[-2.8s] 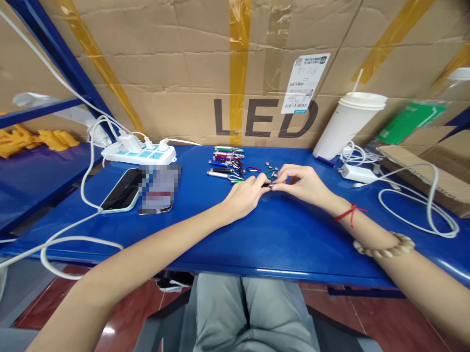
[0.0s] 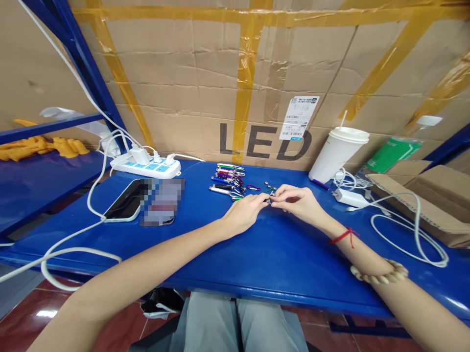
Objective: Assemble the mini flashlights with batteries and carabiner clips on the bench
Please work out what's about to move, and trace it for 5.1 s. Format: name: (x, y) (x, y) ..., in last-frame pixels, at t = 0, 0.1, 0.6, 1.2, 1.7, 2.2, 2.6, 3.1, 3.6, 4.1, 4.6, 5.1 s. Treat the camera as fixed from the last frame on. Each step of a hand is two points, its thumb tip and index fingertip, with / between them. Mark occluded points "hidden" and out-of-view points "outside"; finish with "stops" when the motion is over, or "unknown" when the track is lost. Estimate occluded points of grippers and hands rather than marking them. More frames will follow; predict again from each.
black mini flashlight: (267, 200) (267, 201) (266, 206) (263, 203) (262, 201) (258, 201) (258, 203) (259, 205) (259, 205) (258, 203) stops
right hand: (272, 205)/(274, 205) (272, 205)/(274, 205) (269, 209)/(279, 213) (266, 203)/(272, 208) (269, 202)/(268, 203) (270, 196)/(265, 199) (269, 196)/(264, 198) (267, 199)/(265, 197) (270, 200)/(268, 197) stops

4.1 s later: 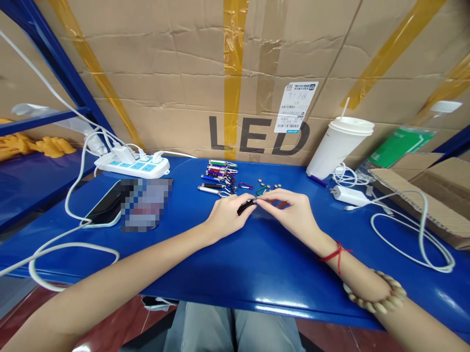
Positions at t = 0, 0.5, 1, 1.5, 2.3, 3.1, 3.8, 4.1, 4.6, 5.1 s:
black mini flashlight: (246, 205) (247, 203) (249, 202) (250, 203) (250, 205) (250, 203) (254, 207) (255, 211) (254, 212) (253, 209)
left hand: (254, 206)/(256, 202) (254, 205)/(257, 200) (254, 203)/(259, 200) (255, 206)/(259, 202) (256, 207)/(260, 202) (256, 206)/(260, 204) (256, 209)/(258, 210) (256, 214)/(254, 216) (256, 215)/(252, 217) (256, 211)/(256, 211)
right hand: (259, 201)/(257, 200) (261, 202)/(258, 202) (259, 203)/(257, 199) (261, 202)/(258, 198) (259, 205)/(259, 201) (260, 204)/(257, 199) (260, 213)/(262, 212) (259, 216)/(263, 217) (256, 218)/(272, 219) (256, 212)/(267, 215)

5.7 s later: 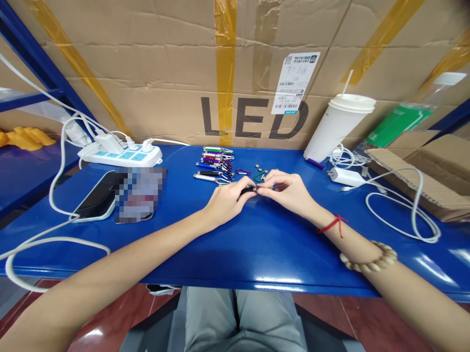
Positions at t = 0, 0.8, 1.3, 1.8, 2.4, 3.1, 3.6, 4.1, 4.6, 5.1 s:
left hand: (255, 192)/(255, 189) (251, 187)/(255, 186) (252, 189)/(255, 188) (251, 187)/(256, 188) (249, 191)/(250, 200) (252, 191)/(258, 195) (254, 190)/(260, 190) (253, 189)/(257, 187) (253, 188)/(255, 187) (253, 187)/(256, 181)
right hand: (257, 191)/(259, 192) (257, 185)/(259, 189) (256, 185)/(254, 189) (254, 184)/(252, 189) (255, 189)/(256, 195) (254, 190)/(262, 196) (256, 186)/(263, 193) (254, 185)/(252, 182) (258, 186)/(252, 180) (259, 184)/(250, 178)

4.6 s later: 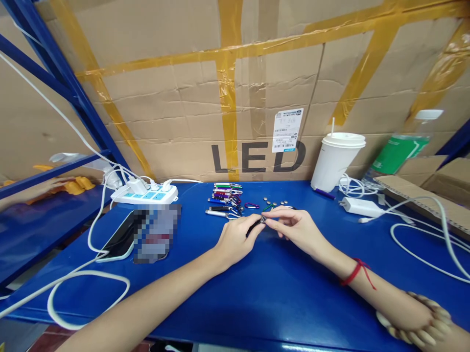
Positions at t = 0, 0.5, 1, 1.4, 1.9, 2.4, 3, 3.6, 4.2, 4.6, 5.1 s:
left hand: (262, 224)/(265, 223) (262, 223)/(265, 216) (259, 220)/(263, 216) (260, 220)/(265, 217) (261, 225)/(267, 218) (262, 233)/(263, 234) (262, 229)/(259, 228) (262, 228)/(262, 226) (262, 228)/(261, 222) (262, 227)/(262, 223) (263, 229)/(261, 227)
right hand: (266, 222)/(261, 217) (266, 221)/(258, 214) (267, 220)/(262, 213) (268, 223)/(263, 218) (267, 230)/(270, 226) (267, 237)/(275, 238) (261, 233)/(272, 233) (262, 229)/(271, 231) (260, 226)/(269, 231) (261, 224)/(270, 232) (260, 224)/(266, 241)

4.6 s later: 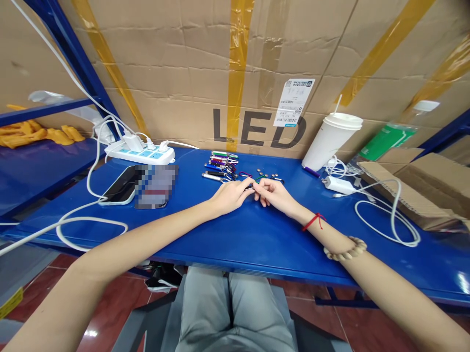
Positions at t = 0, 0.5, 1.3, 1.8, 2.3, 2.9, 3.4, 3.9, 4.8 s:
right hand: (253, 185)/(259, 194) (252, 185)/(254, 201) (250, 189)/(251, 196) (254, 186)/(251, 180) (255, 188)/(254, 183) (255, 193)/(256, 194) (254, 189)/(261, 194) (254, 189)/(258, 191) (252, 187)/(251, 186)

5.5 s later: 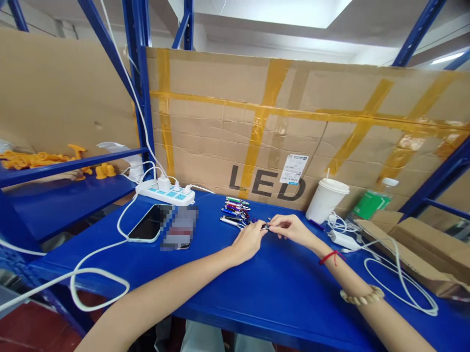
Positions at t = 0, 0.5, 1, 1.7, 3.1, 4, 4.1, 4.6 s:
black mini flashlight: (264, 226) (270, 234) (269, 231) (265, 229) (263, 227) (267, 235) stops
left hand: (264, 230)/(267, 230) (269, 237)/(271, 240) (267, 233)/(271, 232) (266, 232)/(269, 228) (266, 229)/(269, 228) (269, 238)/(269, 239) stops
right hand: (269, 230)/(270, 231) (272, 236)/(277, 241) (271, 232)/(278, 237) (267, 228)/(275, 236) (270, 229)/(269, 230) (270, 237)/(281, 243) (269, 234)/(279, 242) (267, 234)/(275, 239)

